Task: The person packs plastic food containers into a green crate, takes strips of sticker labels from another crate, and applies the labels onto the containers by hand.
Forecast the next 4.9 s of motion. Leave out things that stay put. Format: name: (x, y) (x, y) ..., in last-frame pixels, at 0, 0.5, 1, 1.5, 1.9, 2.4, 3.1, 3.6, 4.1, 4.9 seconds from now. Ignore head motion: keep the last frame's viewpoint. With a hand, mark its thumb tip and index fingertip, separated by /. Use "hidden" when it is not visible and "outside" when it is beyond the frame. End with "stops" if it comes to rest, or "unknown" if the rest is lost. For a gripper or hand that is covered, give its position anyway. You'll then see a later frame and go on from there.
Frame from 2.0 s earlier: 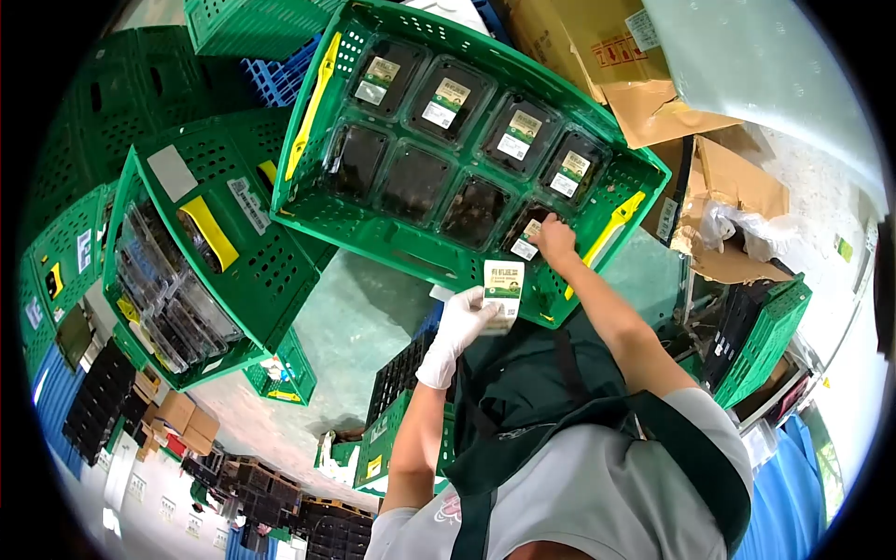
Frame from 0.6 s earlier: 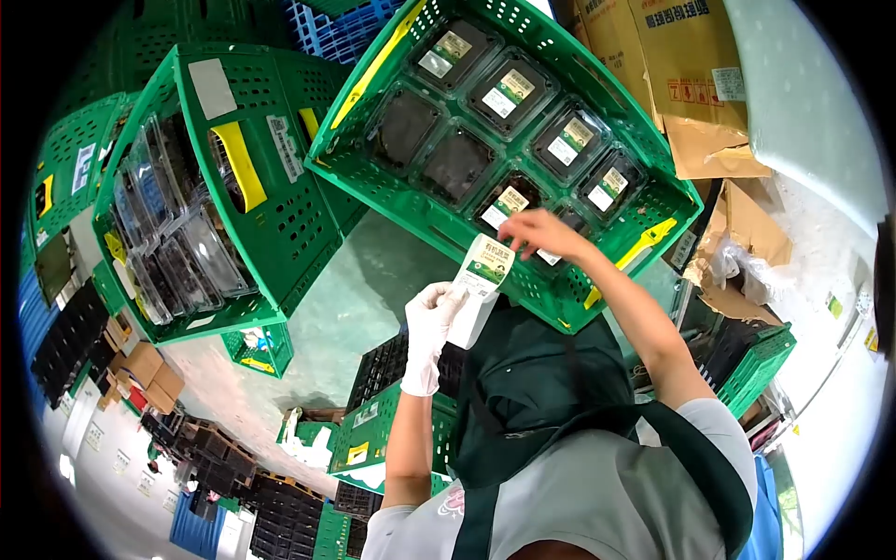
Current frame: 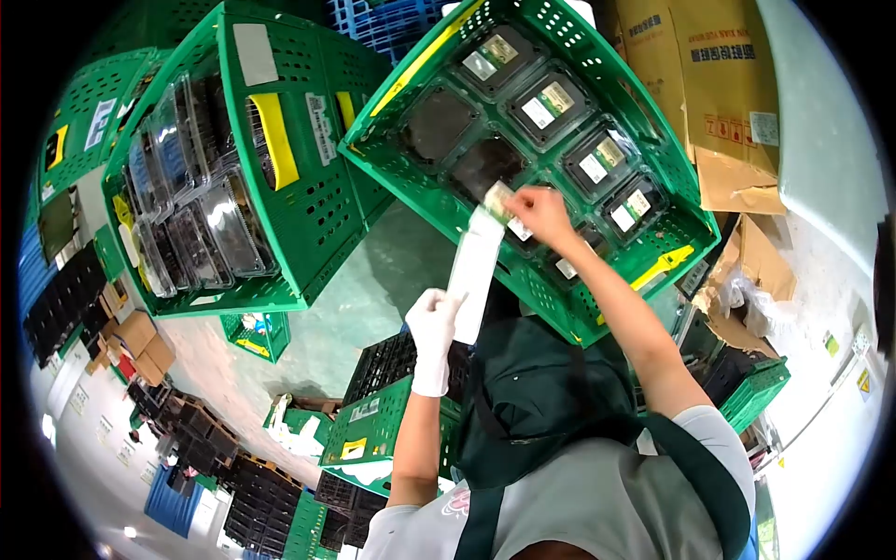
white label backing strip: (473, 277) (474, 323) (430, 224) stops
green and white product label: (494, 207) (474, 176) stops
nearly empty white sticker sheet: hidden hidden hidden hidden hidden hidden (472, 544) (590, 476) (646, 455) (630, 427)
left hand: (462, 293)/(454, 310) (447, 329)/(443, 317) (454, 377)/(447, 365) (427, 503)/(421, 499) (394, 510)/(393, 502) (381, 500)/(386, 492) (446, 537)/(450, 518) (571, 485)/(565, 461) (637, 465)/(639, 445) (621, 409)/(614, 391)
right hand: (503, 211)/(512, 211) (478, 177)/(501, 170) (551, 225)/(569, 221) (572, 287)/(580, 282) (540, 300)/(549, 297) (496, 328)/(506, 320) (476, 545)/(438, 542) (601, 479)/(600, 462) (654, 458)/(661, 434) (663, 424)/(663, 427)

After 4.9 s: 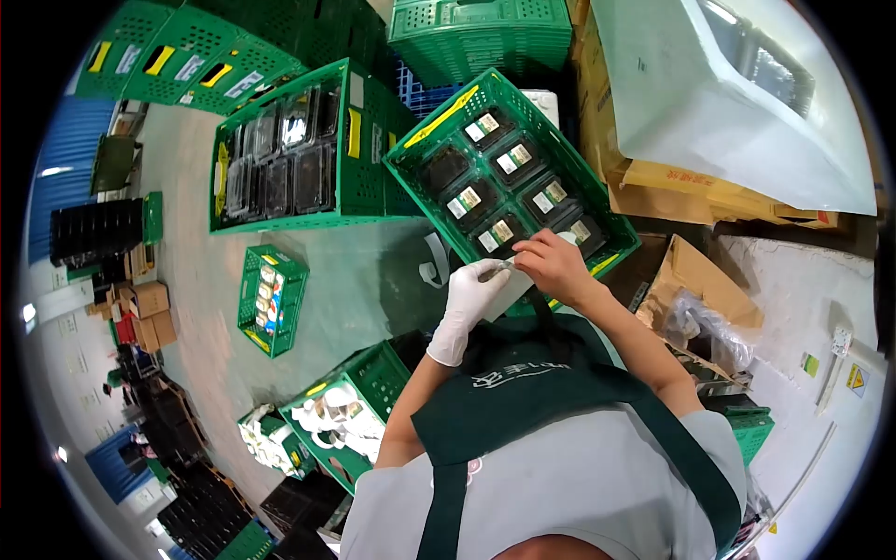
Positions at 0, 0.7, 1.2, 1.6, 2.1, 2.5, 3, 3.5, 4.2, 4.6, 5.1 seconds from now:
nearly empty white sticker sheet: (510, 284) (437, 199) (438, 190) (443, 157) (457, 143) (463, 169) (480, 162) (464, 146) (482, 185) (483, 203) (470, 203)
left hand: (505, 275)/(502, 269) (417, 193)/(421, 200) (419, 193)/(423, 201) (427, 163)/(432, 168) (455, 159)/(462, 160) (465, 168)/(460, 148) (478, 187)/(480, 187) (477, 172)/(480, 177) (479, 185)/(487, 183) (484, 184)/(489, 176) (472, 191)/(471, 190)
right hand: (526, 266)/(523, 263) (493, 122)/(494, 125) (509, 130)/(511, 132) (473, 130)/(479, 130) (463, 180)/(478, 168) (490, 188)/(493, 194) (477, 206)/(485, 211) (479, 189)/(491, 182) (487, 182)/(497, 170) (491, 186)/(499, 184) (488, 184)/(491, 180)

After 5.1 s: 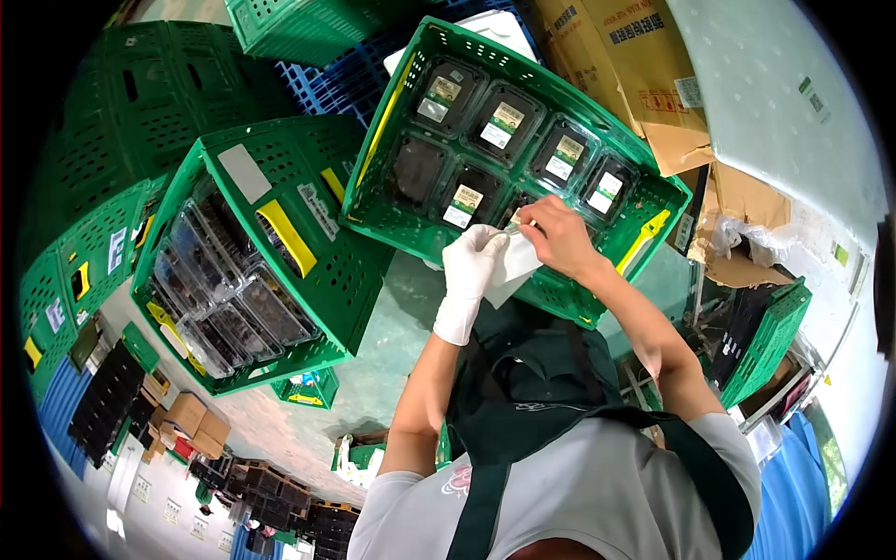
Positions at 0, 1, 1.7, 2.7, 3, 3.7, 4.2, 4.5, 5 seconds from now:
nearly empty white sticker sheet: (511, 263) (464, 220) (497, 218) (489, 227) (461, 221) (458, 222) (428, 338) (460, 377) (460, 377)
left hand: (503, 239)/(497, 234) (450, 212)/(450, 212) (494, 207)/(485, 203) (495, 213)/(476, 216) (465, 210)/(452, 220) (460, 211)/(452, 223) (417, 329)/(393, 331) (509, 384)/(501, 379) (546, 461)/(540, 455)
right hand: (524, 226)/(527, 219) (523, 105)/(532, 108) (505, 201)/(509, 198) (525, 200)/(528, 201) (574, 149)/(580, 154) (580, 138)/(592, 148) (587, 223)/(594, 226) (618, 285)/(622, 281) (586, 329)/(593, 317)

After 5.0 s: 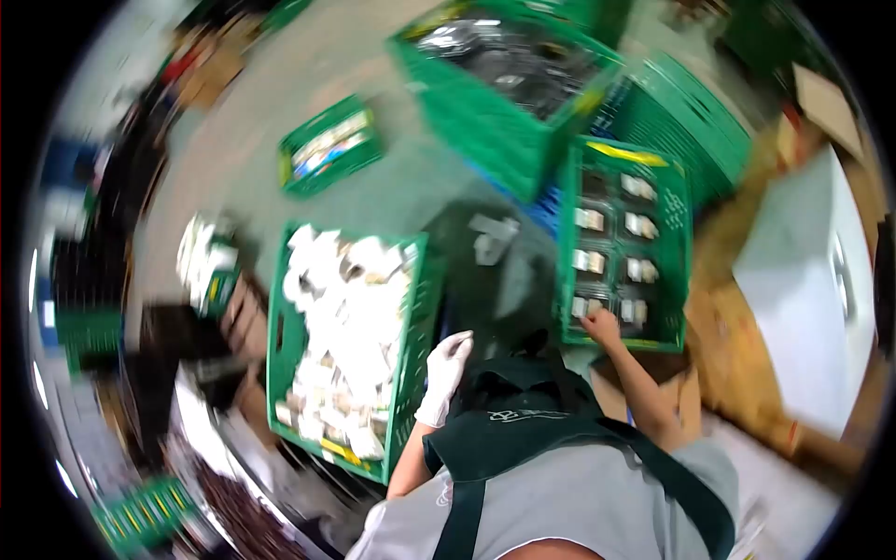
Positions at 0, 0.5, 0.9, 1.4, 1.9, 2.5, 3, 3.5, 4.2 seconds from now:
sheet of small green stickers: hidden (207, 459) (207, 459) (195, 462) (180, 464) (378, 386) (573, 317) (599, 231) (633, 122)
left hand: (467, 344)/(468, 336) (274, 488)/(276, 481) (259, 499)/(259, 492) unknown
right hand: (581, 320)/(587, 324) (512, 354)/(517, 359) (483, 373)/(486, 376) unknown

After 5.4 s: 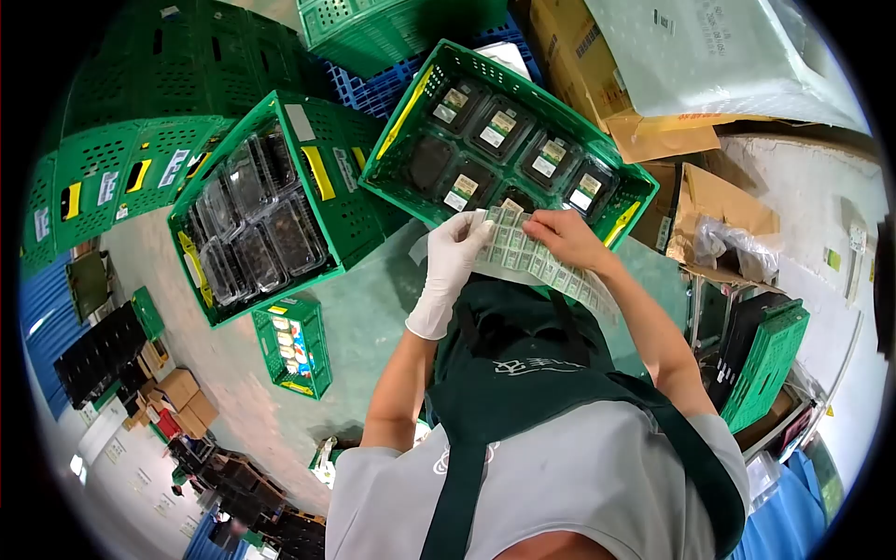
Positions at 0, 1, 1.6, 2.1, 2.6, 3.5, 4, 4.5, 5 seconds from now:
sheet of small green stickers: (529, 256) (541, 268) (520, 264) (513, 274) (501, 284) (483, 285) (472, 272) (456, 248) (467, 244)
left hand: (490, 224)/(488, 222) (524, 229)/(511, 245) (481, 222)/(486, 234) (461, 240)/(469, 249) (447, 252)/(455, 258) (429, 260)/(438, 266) (411, 253)/(425, 258) (396, 258)/(404, 261) (397, 260)/(404, 264)
right hand: (525, 230)/(536, 237) (543, 225)/(543, 224) (602, 182)/(602, 185) (596, 183)/(606, 193) (569, 228)/(575, 231) (519, 198)/(527, 195) (517, 209)/(523, 214) (526, 233)/(527, 214) (525, 226)/(525, 202)

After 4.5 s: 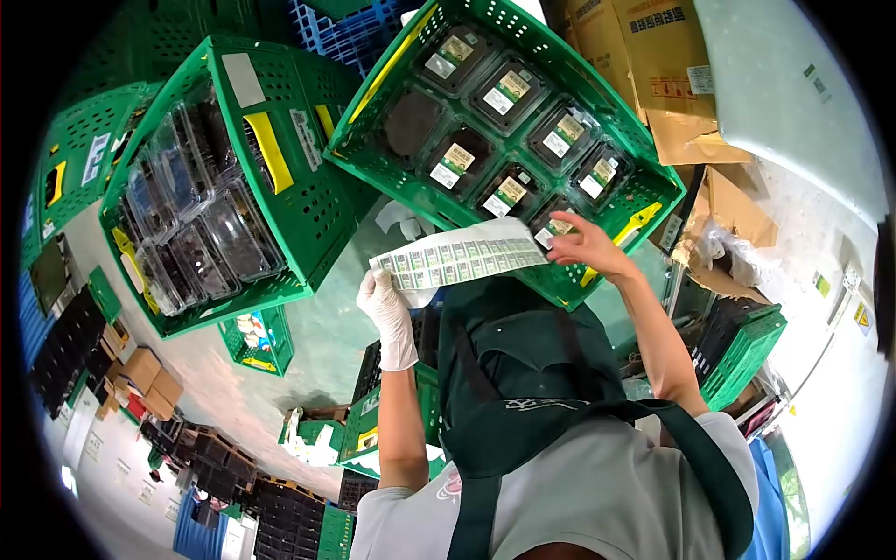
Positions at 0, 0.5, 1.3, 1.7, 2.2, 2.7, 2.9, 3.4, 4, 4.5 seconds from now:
sheet of small green stickers: (461, 258) (477, 256) (508, 276) (495, 283) (482, 294) (468, 305) (459, 307) (438, 313) (429, 313) (407, 308)
left hand: (380, 271)/(389, 270) (383, 275)/(391, 276) (492, 285)/(478, 250) (471, 279)/(467, 271) (454, 283)/(451, 277) (446, 292)/(444, 288) (438, 290)/(439, 288) (417, 301)/(417, 304) (407, 303)/(405, 302) (388, 300)/(387, 310)
right hand: (554, 246)/(550, 216) (554, 239)/(552, 202) (536, 254)/(540, 248) (528, 246)/(540, 247) (520, 255)/(514, 232) (502, 275)/(500, 267) (490, 272)/(489, 265) (471, 145)/(476, 146) (426, 124)/(433, 125) (425, 105)/(431, 102)

